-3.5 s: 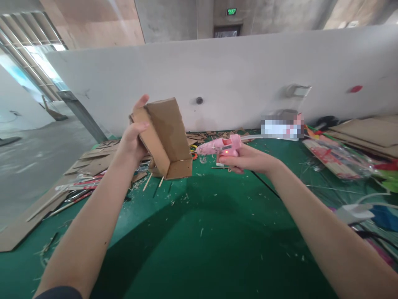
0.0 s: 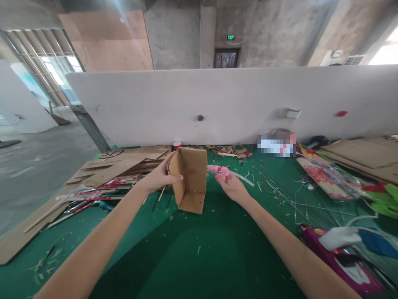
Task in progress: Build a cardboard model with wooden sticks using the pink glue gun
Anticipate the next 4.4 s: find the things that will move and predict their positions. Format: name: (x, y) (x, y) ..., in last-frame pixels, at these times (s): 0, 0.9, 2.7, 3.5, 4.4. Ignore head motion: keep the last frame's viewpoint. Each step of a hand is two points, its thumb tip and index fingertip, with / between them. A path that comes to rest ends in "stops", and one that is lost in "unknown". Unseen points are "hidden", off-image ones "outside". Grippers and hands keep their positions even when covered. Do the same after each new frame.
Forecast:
tall open cardboard frame: (189, 179) (193, 180) (201, 200) (196, 175) (184, 169)
small cardboard box with wooden sticks: (162, 189) (162, 189) (174, 165) (214, 180) (208, 187)
left hand: (183, 177)/(181, 150) (193, 205)/(185, 177) (166, 167)/(164, 155) (190, 186)/(190, 154) (181, 167)/(165, 141)
right hand: (216, 175)/(221, 185) (225, 184)/(228, 183) (195, 213)/(210, 162) (217, 196)/(221, 170) (211, 200)/(217, 173)

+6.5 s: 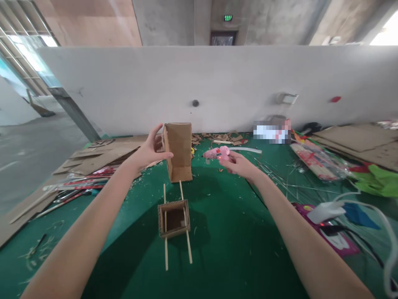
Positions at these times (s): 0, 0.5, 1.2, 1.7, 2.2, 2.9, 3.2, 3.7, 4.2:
pink glue gun: (220, 154) (207, 157) (206, 160) (205, 157) (196, 161) (196, 161) (200, 158) (193, 162) (204, 156)
tall open cardboard frame: (178, 151) (187, 151) stops
left hand: (171, 155)/(163, 124) (185, 158)/(180, 131) stops
right hand: (218, 160)/(221, 160) (208, 165)/(221, 166) (207, 167)/(220, 168) (205, 162)/(220, 165) (196, 168)/(210, 171) (195, 167)/(209, 171) (199, 164)/(213, 168) (194, 170)/(206, 173) (205, 162)/(219, 164)

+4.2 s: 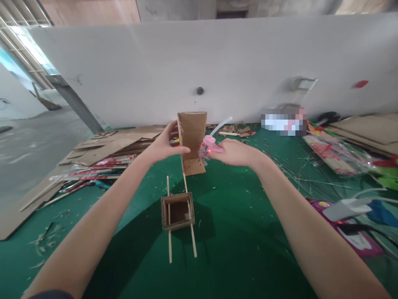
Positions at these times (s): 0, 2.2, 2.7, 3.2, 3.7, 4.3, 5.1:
pink glue gun: (209, 147) (214, 126) (210, 142) (204, 151) stops
tall open cardboard frame: (192, 142) hidden (188, 132) (197, 140) stops
right hand: (210, 153)/(226, 156) (210, 134)/(219, 143) (209, 150)/(226, 154) (201, 158)/(219, 163) (201, 159)/(218, 164) stops

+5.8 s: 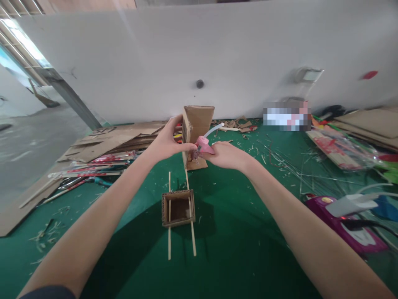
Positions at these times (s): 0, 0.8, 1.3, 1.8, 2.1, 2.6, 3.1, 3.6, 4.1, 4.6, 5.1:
pink glue gun: (202, 146) (209, 140) (213, 144) (212, 145) (212, 144) (212, 145) (212, 144) (212, 144) (230, 131) (225, 142) (228, 142)
tall open cardboard frame: (197, 135) (196, 136) (196, 136) (196, 136) (196, 136) (196, 136) (196, 136) (195, 136) (187, 134) stops
left hand: (197, 148)/(190, 115) (197, 147)/(190, 115) (197, 147)/(190, 116) (196, 147)/(191, 116) (196, 147)/(191, 116) (196, 147)/(191, 117) (196, 147)/(190, 116) (195, 146)/(190, 116) (190, 141)/(181, 114) stops
right hand: (200, 154)/(217, 160) (208, 148)/(220, 154) (213, 150)/(227, 156) (213, 151)/(226, 157) (213, 151)/(226, 157) (213, 151)/(226, 158) (213, 151)/(227, 157) (212, 151)/(225, 157) (226, 140)/(237, 146) (222, 148)/(229, 157) (234, 164)/(244, 165)

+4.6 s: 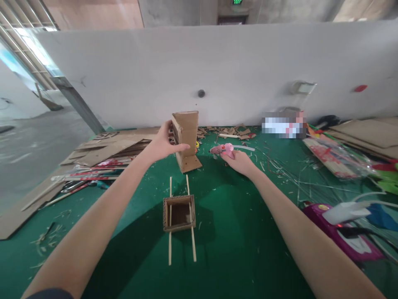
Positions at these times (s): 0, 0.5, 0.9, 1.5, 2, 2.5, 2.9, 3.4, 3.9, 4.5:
small cardboard box with wooden sticks: (179, 213) (179, 213) (179, 213) (196, 216) (208, 154) (205, 150) (199, 152) (197, 153) stops
left hand: (189, 147)/(180, 123) (189, 147)/(181, 122) (187, 147)/(180, 120) (185, 145)/(179, 122) (180, 146)/(176, 121) (180, 154)/(179, 121) (185, 142)/(177, 100) (190, 148)/(194, 118) (192, 150)/(197, 123) (190, 148)/(196, 124)
right hand: (222, 155)/(229, 163) (234, 170)/(243, 172) (188, 193)/(207, 196) (203, 203)/(205, 207) (220, 148)/(218, 151) (216, 149)/(216, 140) (209, 154)/(210, 144) (207, 154)/(207, 145) (204, 156)/(204, 146) (203, 154)/(204, 146)

